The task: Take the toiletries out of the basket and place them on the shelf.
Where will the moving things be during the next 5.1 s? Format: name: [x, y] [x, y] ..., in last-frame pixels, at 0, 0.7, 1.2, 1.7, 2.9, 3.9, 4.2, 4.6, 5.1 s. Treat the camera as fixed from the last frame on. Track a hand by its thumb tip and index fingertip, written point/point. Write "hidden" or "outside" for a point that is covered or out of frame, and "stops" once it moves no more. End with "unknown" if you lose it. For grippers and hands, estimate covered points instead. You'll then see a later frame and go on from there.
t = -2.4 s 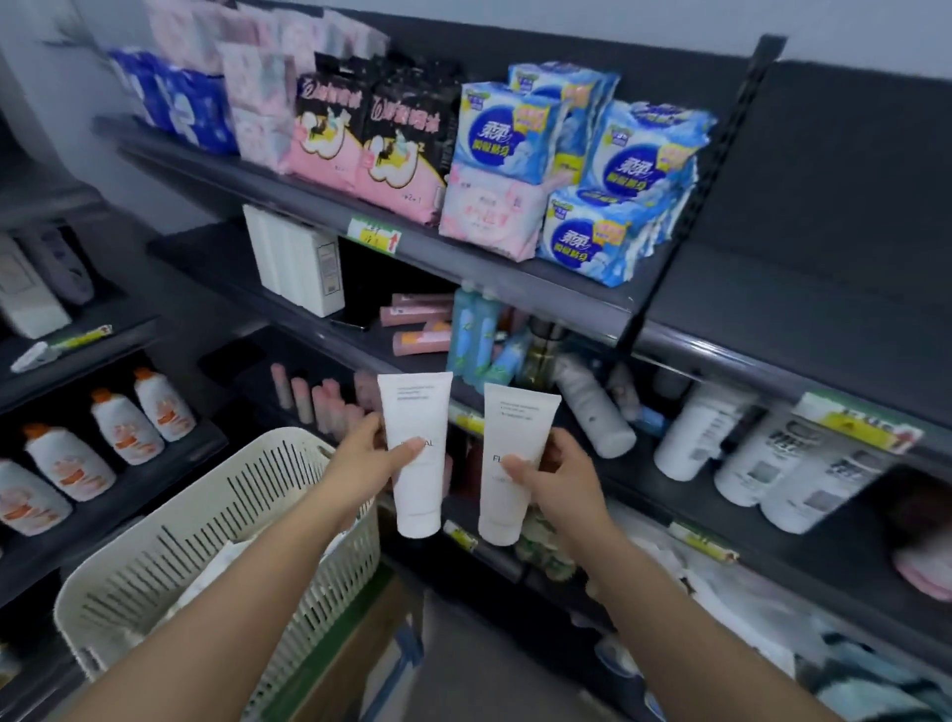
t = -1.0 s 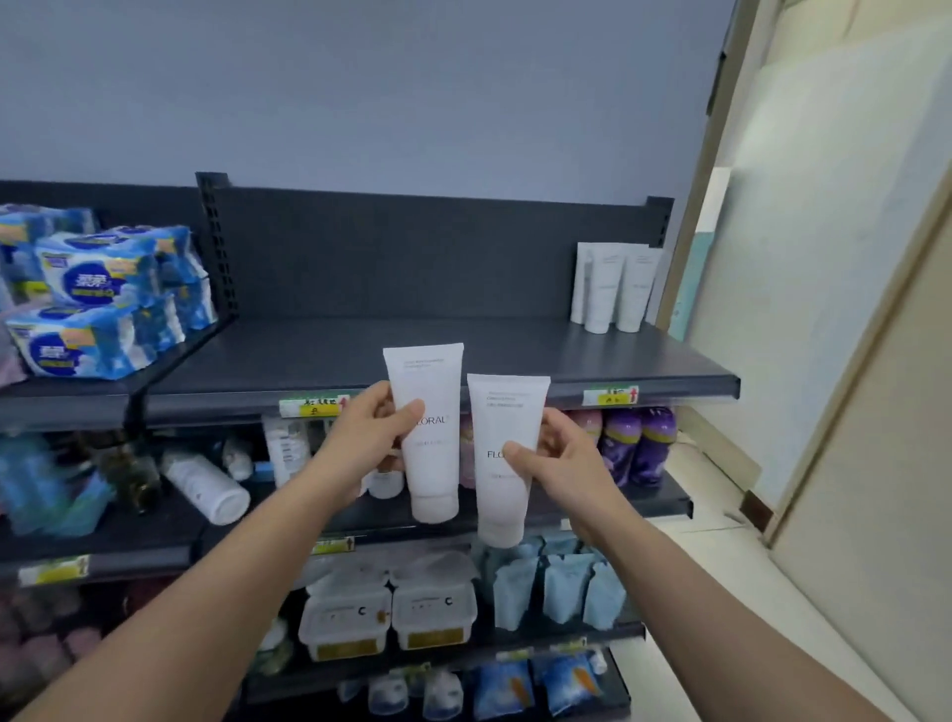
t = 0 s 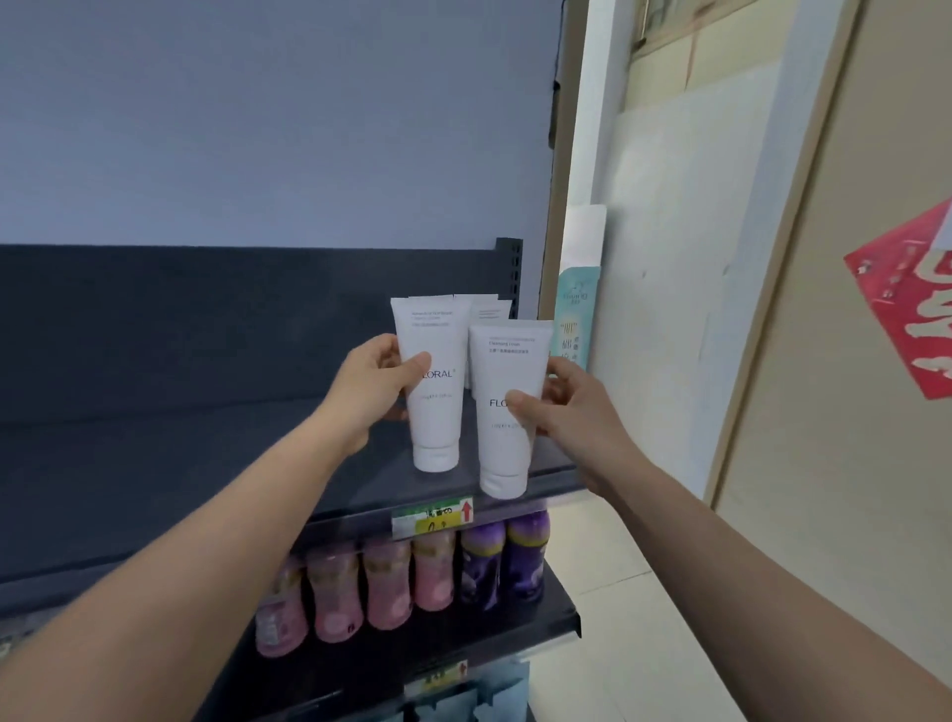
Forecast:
white FLORAL tube: [433, 383] [463, 371] [464, 367] [463, 366] hidden hidden hidden hidden hidden
white FLORAL tube: [507, 406] [519, 375] [509, 363] [509, 360] hidden hidden hidden hidden hidden
left hand: [424, 356]/[426, 355] [456, 354]/[457, 352] [454, 354]/[456, 349] [454, 359]/[446, 351] outside unknown
right hand: [507, 397]/[514, 366] [515, 369]/[525, 354] [506, 359]/[515, 345] [512, 352]/[530, 339] outside unknown

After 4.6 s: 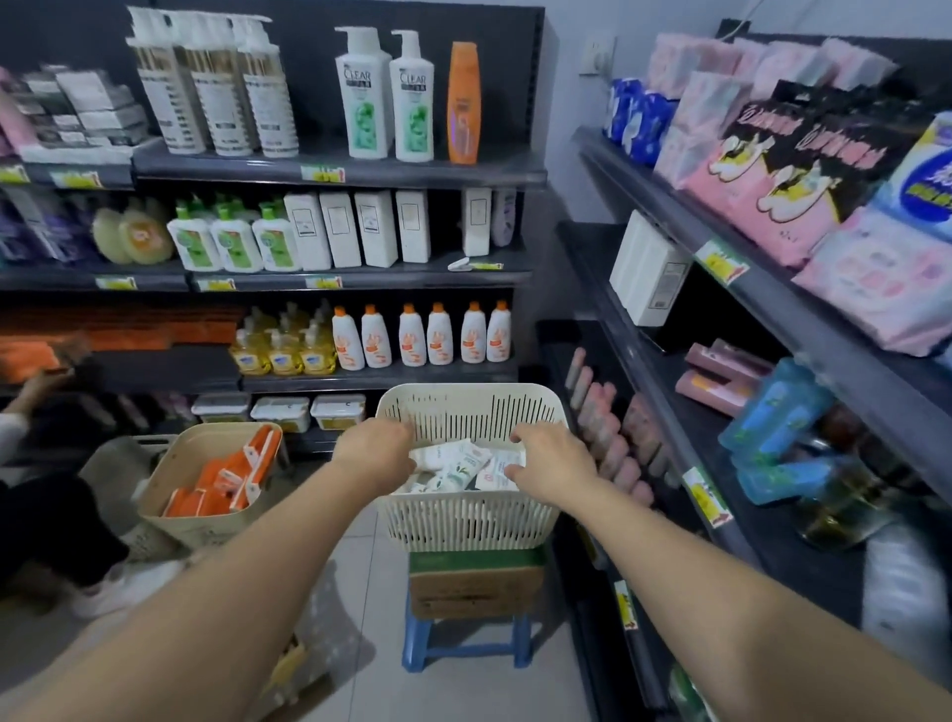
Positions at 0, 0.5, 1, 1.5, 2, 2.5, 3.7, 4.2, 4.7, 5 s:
white FLORAL tube: hidden hidden hidden [409, 447] [420, 456] [439, 473] [421, 466] [415, 462] [421, 436] [439, 408]
white FLORAL tube: [443, 454] [443, 454] [443, 454] [443, 454] [443, 454] [443, 454] [443, 454] [436, 458] [462, 412] [483, 385]
white tube with blue print: hidden hidden [467, 485] [470, 517] [479, 476] [480, 453] [487, 476] stops
left hand: [412, 461]/[403, 446] [407, 450]/[401, 442] [410, 465]/[403, 453] [410, 475]/[414, 460] [408, 473]/[404, 457] [436, 462]/[432, 468] [413, 454]/[412, 460] [405, 451]/[404, 456] [413, 427]/[414, 427] [433, 405]/[434, 402]
right hand: [504, 464]/[512, 437] [484, 447]/[488, 424] [470, 465]/[474, 460] [455, 508]/[483, 504] [489, 472]/[495, 475] [489, 432]/[494, 439] [453, 442]/[447, 439] [451, 449]/[443, 446] [463, 409]/[464, 400] [487, 379]/[491, 372]

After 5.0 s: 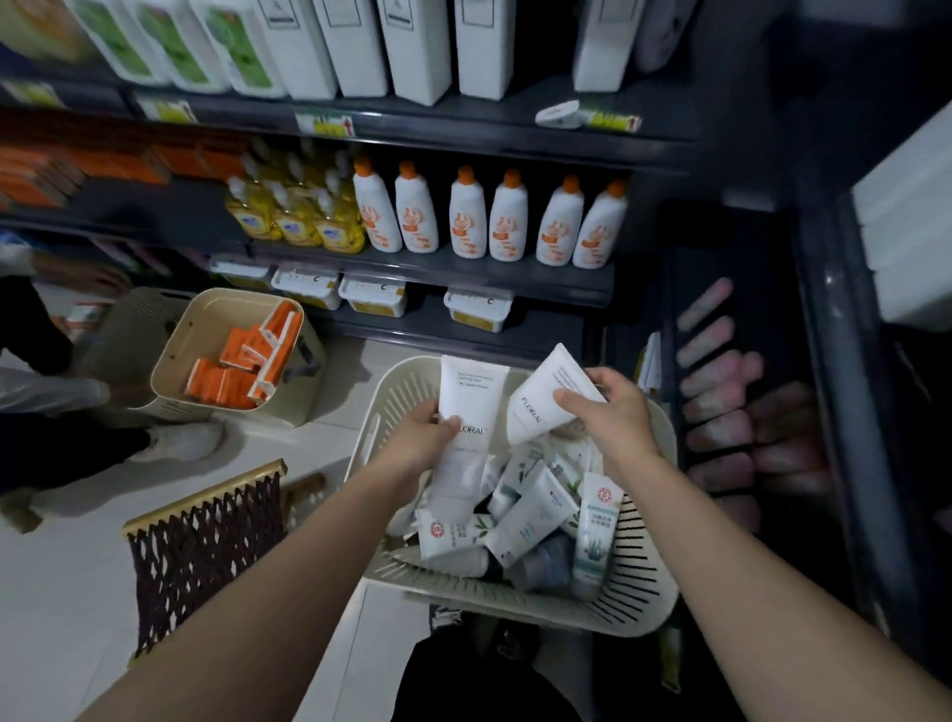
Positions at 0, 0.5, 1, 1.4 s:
white FLORAL tube: [466, 427] [531, 417] [644, 571] outside
white FLORAL tube: [547, 397] [674, 435] outside hidden
left hand: [456, 421]/[462, 406] [522, 396]/[543, 387] [651, 542]/[689, 541] outside
right hand: [557, 392]/[567, 377] [724, 393]/[734, 392] outside unknown

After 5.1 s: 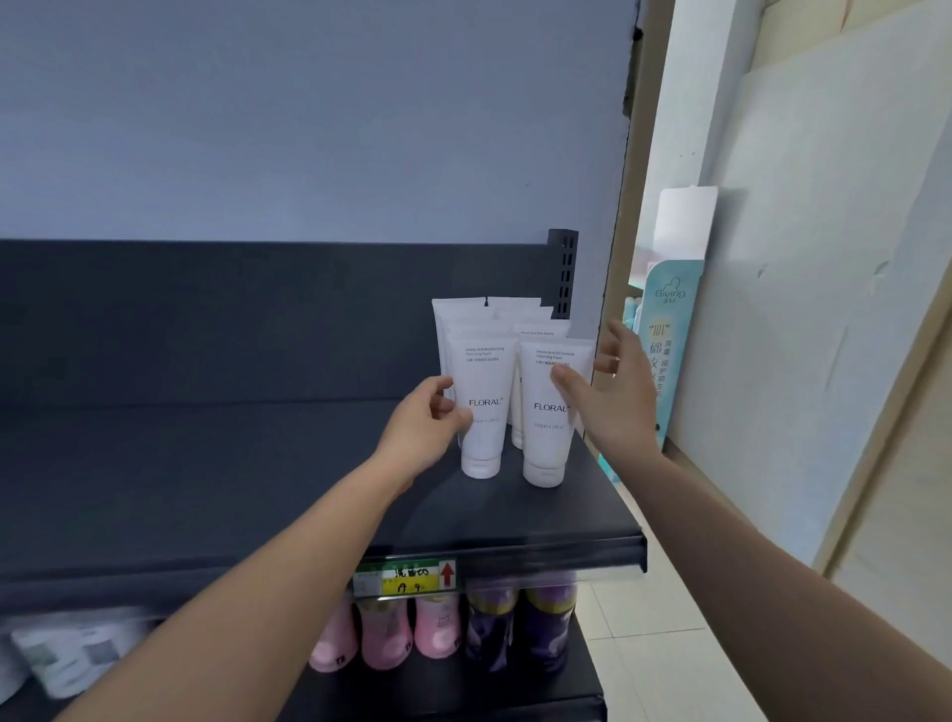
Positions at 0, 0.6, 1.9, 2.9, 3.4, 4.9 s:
left hand: [468, 406]/[458, 378] [301, 493]/[275, 443] unknown
right hand: [554, 364]/[603, 323] [389, 464]/[393, 409] outside unknown

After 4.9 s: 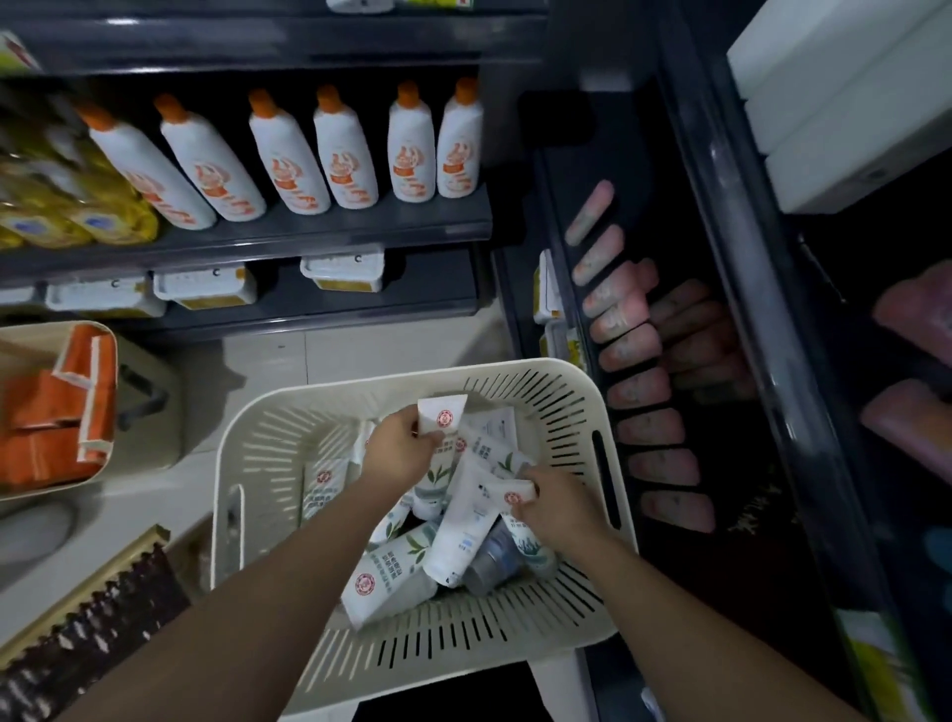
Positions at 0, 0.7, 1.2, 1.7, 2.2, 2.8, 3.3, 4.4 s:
white tube with green leaf print: [436, 451] [563, 494] outside outside hidden hidden hidden hidden
white tube with teal seaweed print: [522, 524] [675, 588] outside hidden hidden hidden hidden hidden
left hand: [436, 432]/[433, 413] [578, 451]/[576, 438] outside unknown
right hand: [513, 498]/[516, 476] [700, 541]/[724, 534] outside unknown

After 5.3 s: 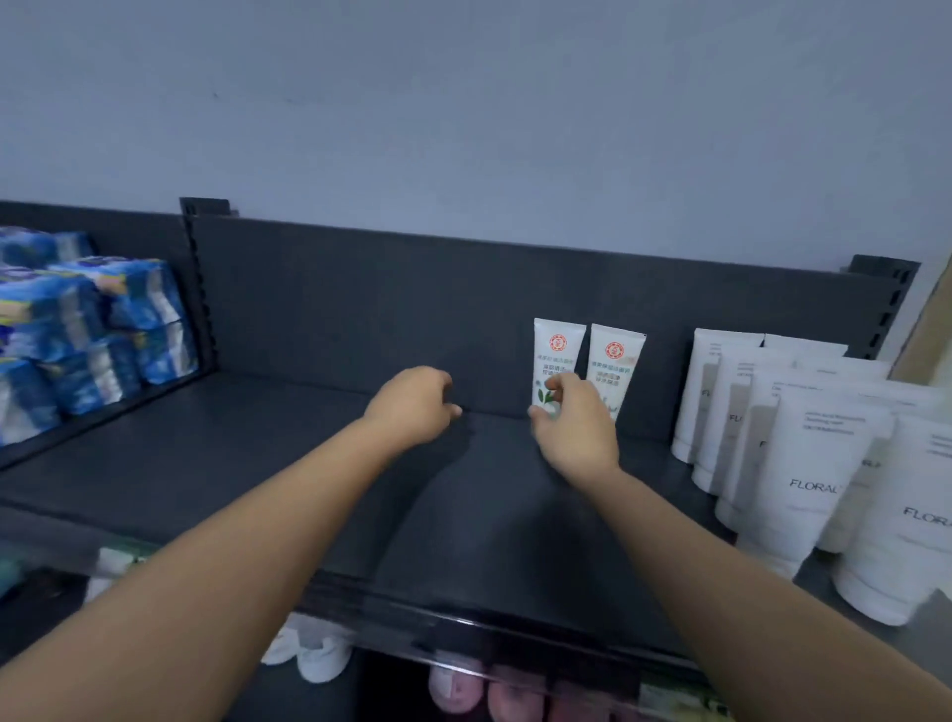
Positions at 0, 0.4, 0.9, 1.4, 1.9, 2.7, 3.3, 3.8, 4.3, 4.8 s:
left hand: [457, 404]/[446, 399] [260, 450]/[237, 422] outside outside unknown
right hand: [534, 406]/[548, 385] [365, 449]/[380, 399] outside/[7, 499] outside outside outside outside outside outside outside

